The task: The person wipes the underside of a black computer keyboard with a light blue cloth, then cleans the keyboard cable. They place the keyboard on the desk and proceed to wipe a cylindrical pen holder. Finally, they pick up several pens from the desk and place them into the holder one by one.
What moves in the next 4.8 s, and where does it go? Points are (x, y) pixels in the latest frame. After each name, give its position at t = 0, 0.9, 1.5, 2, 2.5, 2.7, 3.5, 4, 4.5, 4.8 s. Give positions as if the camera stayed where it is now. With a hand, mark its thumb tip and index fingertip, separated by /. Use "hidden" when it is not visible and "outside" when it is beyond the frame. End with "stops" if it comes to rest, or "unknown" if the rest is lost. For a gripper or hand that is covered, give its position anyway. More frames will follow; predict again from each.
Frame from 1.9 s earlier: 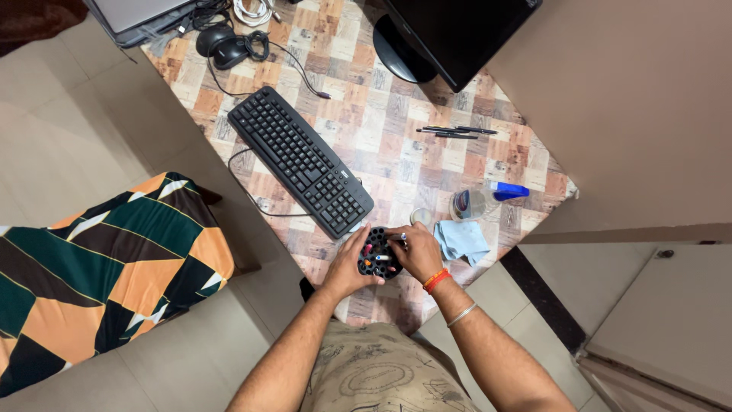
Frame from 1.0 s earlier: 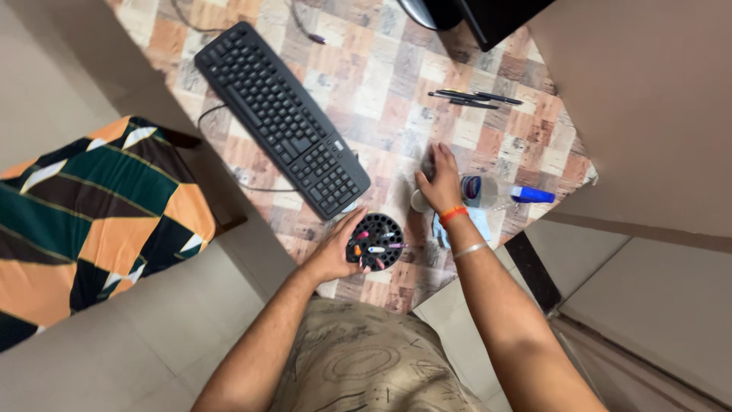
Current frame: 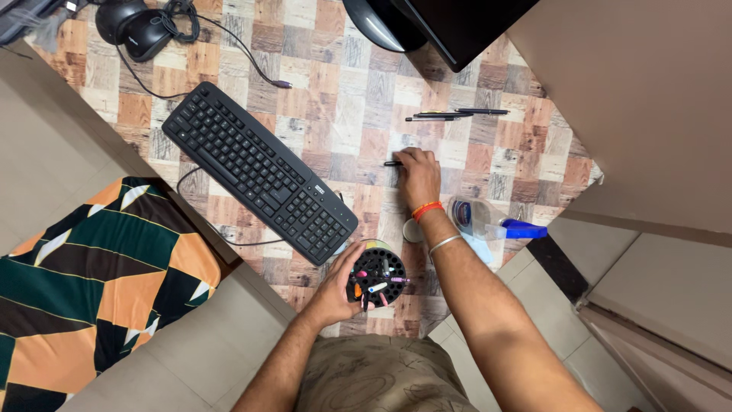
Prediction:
black cylindrical pen holder: (377, 276) (383, 276) (378, 287) (382, 291) (385, 294) (383, 291) (382, 269) (380, 269) (382, 273) (379, 280)
black pen: (403, 164) (417, 287) (402, 327) (406, 321) (405, 306) hidden hidden hidden hidden hidden
gray pen with black grip: (430, 119) (430, 119) (430, 119) (430, 119) (430, 119) (430, 119) (438, 124) (409, 155) (390, 186) (380, 199)
left hand: (374, 311)/(363, 243) (387, 310)/(360, 245) (377, 321)/(345, 267) (379, 322)/(366, 260) (388, 320)/(362, 270) (385, 323)/(361, 267) (385, 295)/(364, 237) (384, 296)/(363, 238) (385, 303)/(359, 242) (386, 312)/(352, 251)
right hand: (404, 169)/(395, 155) (417, 284)/(420, 276) (402, 319)/(401, 311) (402, 313)/(401, 301) (401, 306)/(400, 282) (410, 278)/(410, 257) (400, 161)/(415, 124) (398, 158)/(413, 149) (398, 202)/(406, 183) (402, 209)/(402, 201)

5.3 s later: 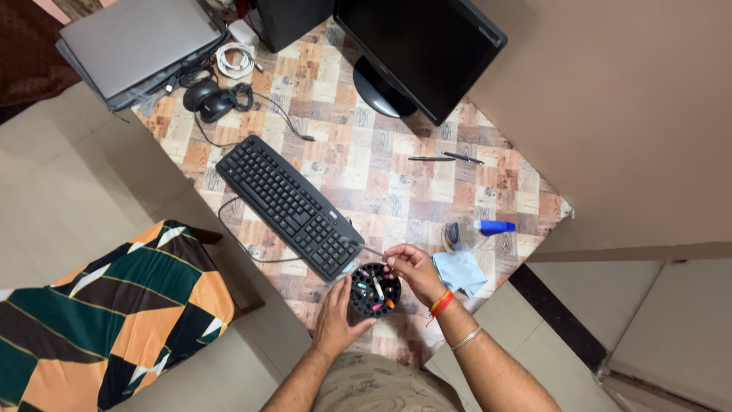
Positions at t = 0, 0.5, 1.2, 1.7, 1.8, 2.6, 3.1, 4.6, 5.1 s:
black cylindrical pen holder: (374, 290) (372, 297) (370, 296) (367, 295) (366, 294) (367, 296) (371, 292) (384, 268) (383, 268)
gray pen with black grip: (371, 251) (383, 275) (392, 254) (405, 281) (409, 283) (391, 300) hidden hidden hidden
slim black pen with silver trim: (432, 159) (432, 159) (432, 159) (432, 159) (432, 159) (432, 159) (432, 159) (417, 171) (387, 196)
left hand: (374, 321)/(346, 272) (372, 325)/(348, 276) (372, 326)/(347, 277) (371, 324)/(340, 280) (371, 323)/(339, 280) (373, 325)/(338, 270) (383, 319)/(339, 270) (391, 297)/(359, 244) (390, 297)/(358, 245)
right hand: (392, 260)/(388, 254) (410, 266)/(410, 262) (396, 278)/(382, 267) (397, 284)/(392, 279) (395, 290)/(390, 283) (389, 302)/(387, 287) (400, 284)/(396, 271) (409, 189)/(402, 170) (388, 200)/(387, 193)

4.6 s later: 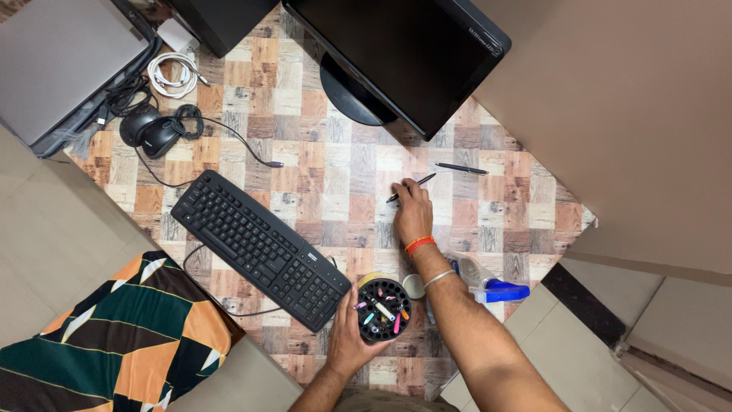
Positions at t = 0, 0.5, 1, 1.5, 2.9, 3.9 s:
black cylindrical pen holder: (382, 308) (380, 309) (375, 327) (365, 346) (365, 362) (389, 298)
slim black pen with silver trim: (412, 187) (375, 232) (384, 315) outside hidden hidden
left hand: (392, 339)/(351, 284) (390, 341)/(350, 286) (385, 358)/(342, 302) (374, 374)/(332, 323) (354, 376)/(339, 340) (396, 326)/(362, 271)
right hand: (404, 207)/(395, 186) (379, 232)/(377, 222) (383, 289)/(388, 278) (374, 366)/(367, 345) (384, 361)/(380, 342) (416, 249)/(436, 218)

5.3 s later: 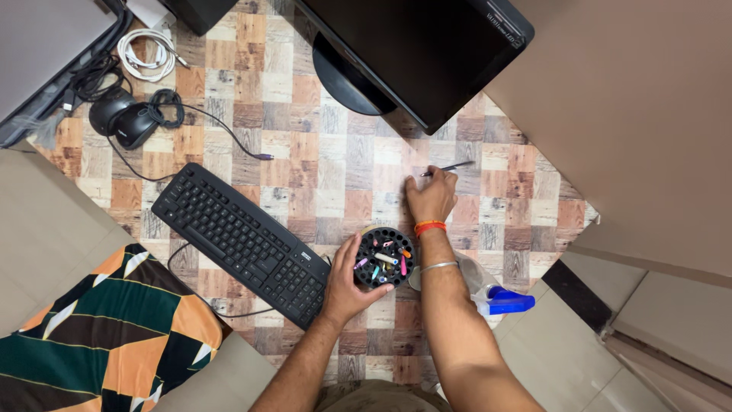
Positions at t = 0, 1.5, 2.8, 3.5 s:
black cylindrical pen holder: (382, 257) (371, 326) (369, 351) (362, 354)
dark pen with silver clip: (447, 168) (415, 325) hidden hidden
left hand: (391, 288)/(356, 233) (356, 369)/(349, 342) (343, 376)/(336, 351) (329, 368)/(329, 346)
right hand: (409, 179)/(431, 168) (399, 325)/(399, 314) (400, 351)/(395, 324) (453, 316)/(483, 302)

